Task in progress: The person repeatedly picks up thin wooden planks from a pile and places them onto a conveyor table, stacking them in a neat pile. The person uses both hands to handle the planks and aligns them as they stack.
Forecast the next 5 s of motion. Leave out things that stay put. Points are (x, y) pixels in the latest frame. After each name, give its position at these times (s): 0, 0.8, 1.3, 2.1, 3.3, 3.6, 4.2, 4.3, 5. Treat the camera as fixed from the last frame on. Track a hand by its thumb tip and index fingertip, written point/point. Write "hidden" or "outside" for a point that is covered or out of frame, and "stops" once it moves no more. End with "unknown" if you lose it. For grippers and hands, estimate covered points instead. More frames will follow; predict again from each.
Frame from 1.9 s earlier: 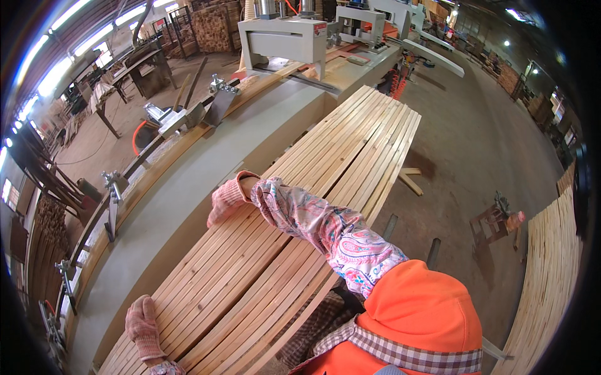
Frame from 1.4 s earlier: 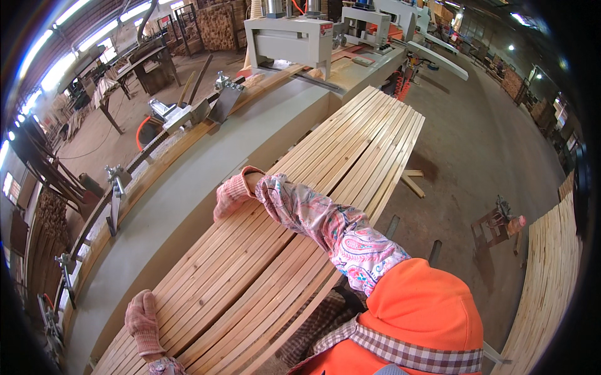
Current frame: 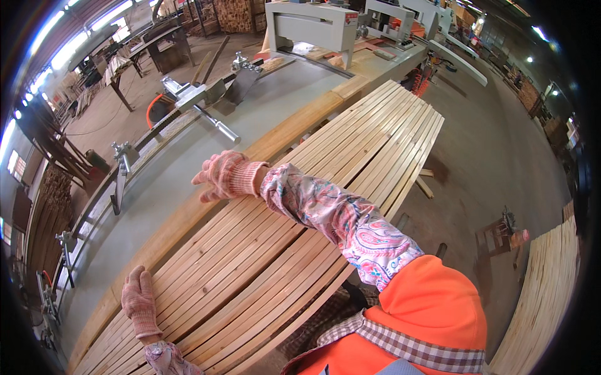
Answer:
thin wooden plank: (183, 220) (181, 229) (183, 234) (195, 230) hidden hidden hidden hidden hidden
thin wooden plank: hidden hidden hidden (107, 221) (107, 221) (107, 221) (107, 221) (107, 221) (171, 236)
left hand: (144, 274)/(140, 270) (142, 277)/(129, 268) (145, 276)/(135, 271) (157, 276)/(153, 274) (151, 262)/(151, 260) (147, 261)/(142, 259) (147, 262)/(137, 256) (147, 262)/(137, 256) (139, 275)/(126, 265)
right hand: (204, 199)/(199, 180) (192, 193)/(213, 183) (214, 199)/(225, 189) (240, 193)/(250, 190) (232, 180)/(241, 168) (231, 170)/(239, 166) (216, 152)/(208, 141) (218, 152)/(207, 143) (197, 176)/(220, 173)

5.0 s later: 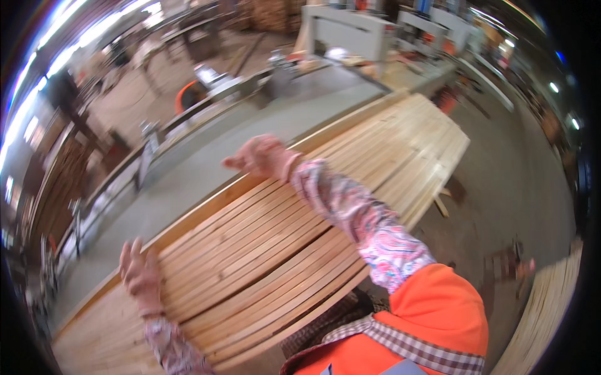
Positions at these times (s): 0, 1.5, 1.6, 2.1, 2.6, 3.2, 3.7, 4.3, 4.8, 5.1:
thin wooden plank: (193, 220) (211, 212) (212, 213) (212, 213) (201, 215) (201, 218) hidden hidden hidden hidden
thin wooden plank: hidden (177, 150) (177, 150) (177, 150) (177, 150) (177, 150) (189, 212) stops
left hand: (152, 255)/(140, 243) (149, 259)/(146, 249) (149, 259)/(146, 250) (149, 260)/(146, 249) (151, 257)/(148, 251) (151, 257)/(148, 250) (153, 255)/(149, 252) (152, 256)/(148, 256) stops
right hand: (228, 166)/(250, 167) (257, 181)/(262, 172) (257, 181)/(262, 173) (259, 182)/(264, 173) (223, 193)/(245, 187) (228, 188)/(248, 182) (218, 180)/(217, 162) (220, 185)/(236, 178) (226, 188)/(242, 181) (232, 190)/(243, 183)

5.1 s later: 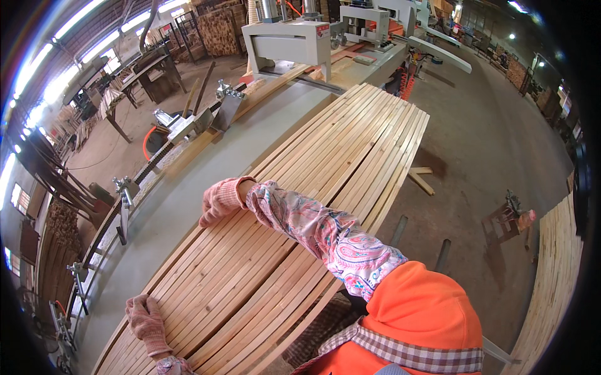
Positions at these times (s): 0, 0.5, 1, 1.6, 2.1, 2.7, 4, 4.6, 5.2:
thin wooden plank: (150, 190) (150, 190) (150, 190) (150, 190) (150, 190) (150, 190) (173, 258) (174, 253) (173, 253)
left hand: (148, 300)/(146, 302) (148, 302)/(146, 303) (148, 302)/(146, 304) (148, 304)/(145, 304) (151, 303)/(139, 297) (155, 287)/(148, 291) (148, 302)/(143, 301) stops
right hand: (202, 225)/(212, 216) (207, 210)/(219, 202) (211, 207)/(220, 200) (211, 209)/(219, 200) (213, 207)/(217, 201) (211, 197)/(222, 192) (197, 219)/(215, 208) (203, 208)/(218, 196) (214, 202)/(220, 194)

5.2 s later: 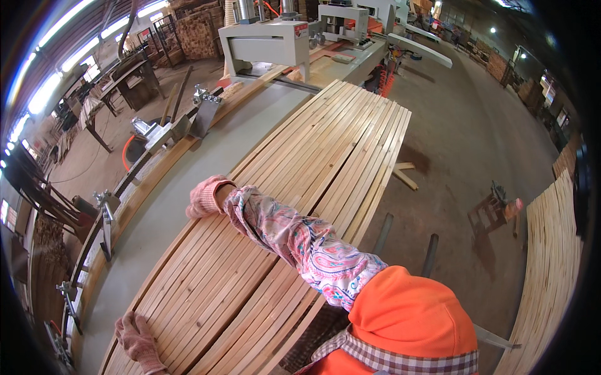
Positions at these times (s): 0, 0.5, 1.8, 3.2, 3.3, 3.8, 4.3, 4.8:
bundle of thin wooden planks: (233, 279) (220, 292) outside outside outside outside outside outside
thin wooden plank: (160, 264) (143, 279) hidden hidden hidden hidden hidden hidden
left hand: (137, 319)/(132, 318) (135, 326)/(132, 324) outside outside outside outside unknown
right hand: (197, 212)/(202, 203) (172, 255)/(174, 242) (127, 344)/(122, 328) outside/(106, 366) outside/(107, 366) outside outside (107, 364)/(95, 359)

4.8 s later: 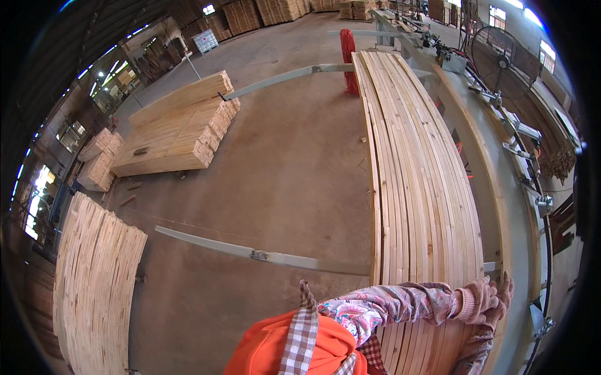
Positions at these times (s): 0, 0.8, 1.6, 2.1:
bundle of thin wooden planks: (427, 244) (427, 244) (427, 244) (426, 260)
thin wooden plank: (503, 225) (486, 246) (478, 251) (478, 262)
left hand: (483, 321)/(489, 304) (471, 313)/(478, 300) (472, 311)/(482, 293) (332, 277)/(347, 299)
right hand: (494, 284)/(507, 270) (483, 319)/(483, 307) (488, 309)/(473, 321) (482, 293)/(465, 294)

